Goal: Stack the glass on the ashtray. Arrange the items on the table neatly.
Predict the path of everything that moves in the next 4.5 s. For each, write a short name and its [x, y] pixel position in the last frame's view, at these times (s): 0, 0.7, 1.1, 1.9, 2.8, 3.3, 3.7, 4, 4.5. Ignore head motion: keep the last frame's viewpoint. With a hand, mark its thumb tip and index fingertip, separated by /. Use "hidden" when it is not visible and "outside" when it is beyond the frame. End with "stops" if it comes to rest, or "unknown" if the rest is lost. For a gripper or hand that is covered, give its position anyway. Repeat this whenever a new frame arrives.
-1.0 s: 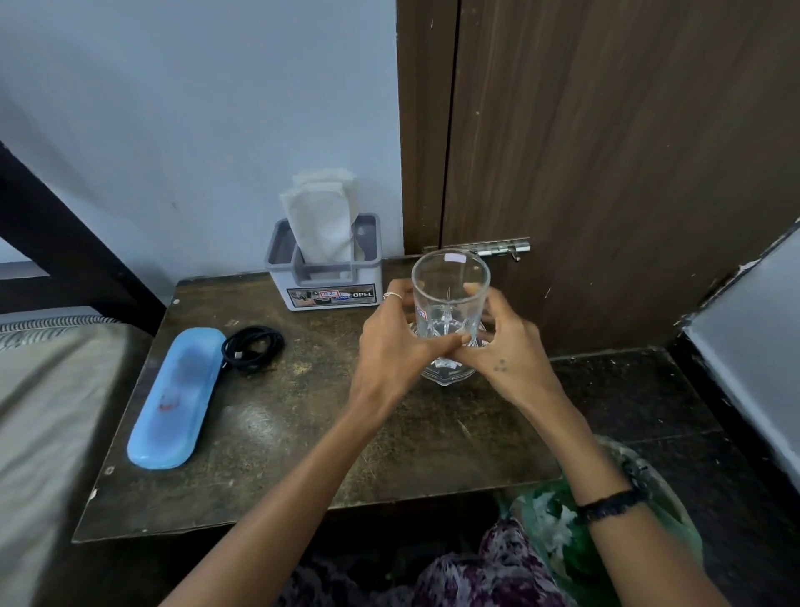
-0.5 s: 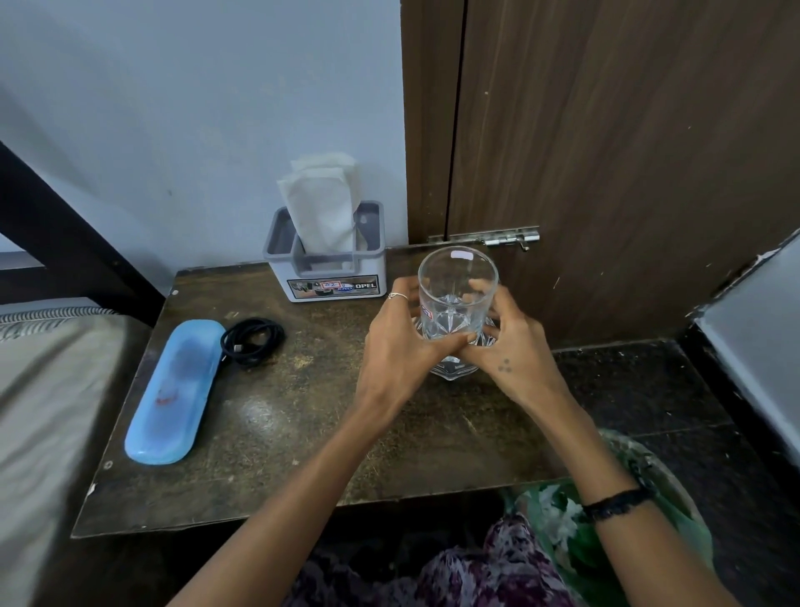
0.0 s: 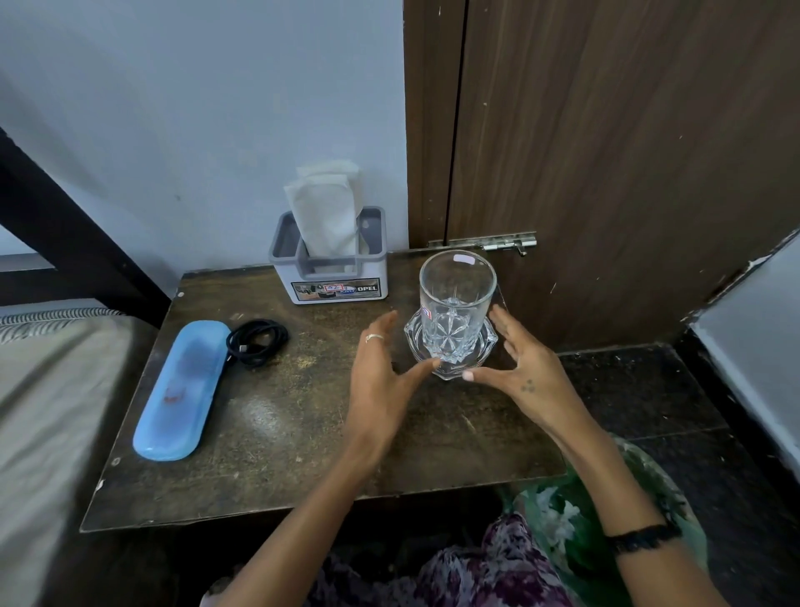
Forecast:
clear drinking glass: [454, 305] [448, 274] [446, 243] [445, 236] stops
glass ashtray: [450, 349] [446, 313] [443, 281] stops
grey tissue holder: [331, 260] [331, 260] [331, 260] [331, 260] [331, 260] [342, 260] [351, 260] stops
coiled black cable: [258, 343] [258, 343] [258, 343] [258, 343] [258, 343] [258, 343] [258, 343] [254, 332] [263, 309]
left hand: [444, 359]/[398, 307] [434, 336]/[406, 299] [429, 299]/[403, 273] [418, 292]/[402, 263] [327, 338]/[274, 310] [336, 318]/[286, 274] [335, 342]/[296, 291] [299, 384]/[240, 344] [271, 349]/[232, 311]
right hand: [456, 376]/[488, 303] [437, 334]/[480, 286] [433, 298]/[478, 260] [432, 288]/[477, 253] [351, 330]/[388, 286] [368, 305]/[406, 266] [371, 322]/[404, 284] [294, 353]/[301, 318] [263, 326]/[262, 306]

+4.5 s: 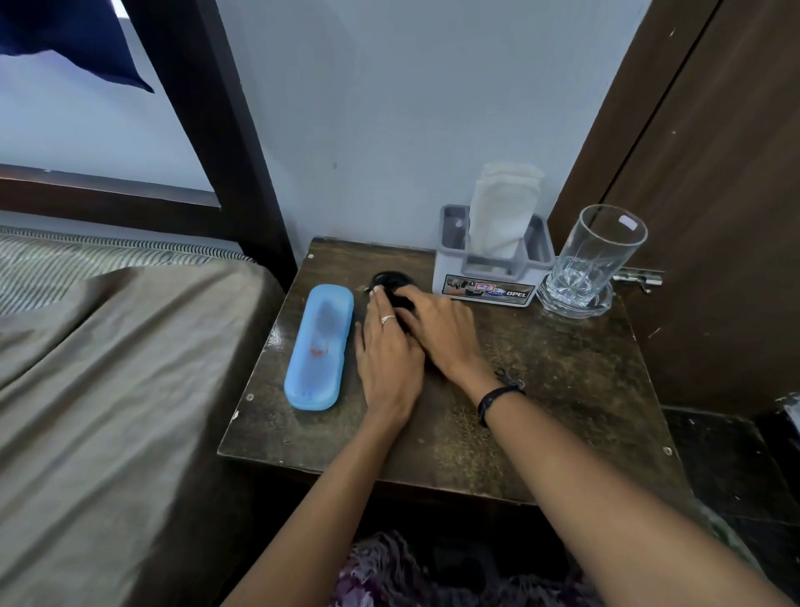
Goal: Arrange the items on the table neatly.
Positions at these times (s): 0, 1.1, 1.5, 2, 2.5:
coiled black cable: [391, 288] [406, 268] stops
blue plastic case: [320, 347] [320, 347] [317, 331] [341, 269] [335, 265]
left hand: [399, 329]/[372, 284] [347, 401]/[370, 357] [318, 377]/[292, 327] [333, 303]/[316, 269] [358, 307]/[294, 262]
right hand: [395, 305]/[395, 285] [352, 384]/[358, 315] [307, 376]/[340, 322] [334, 297]/[353, 276] [337, 298]/[360, 272]

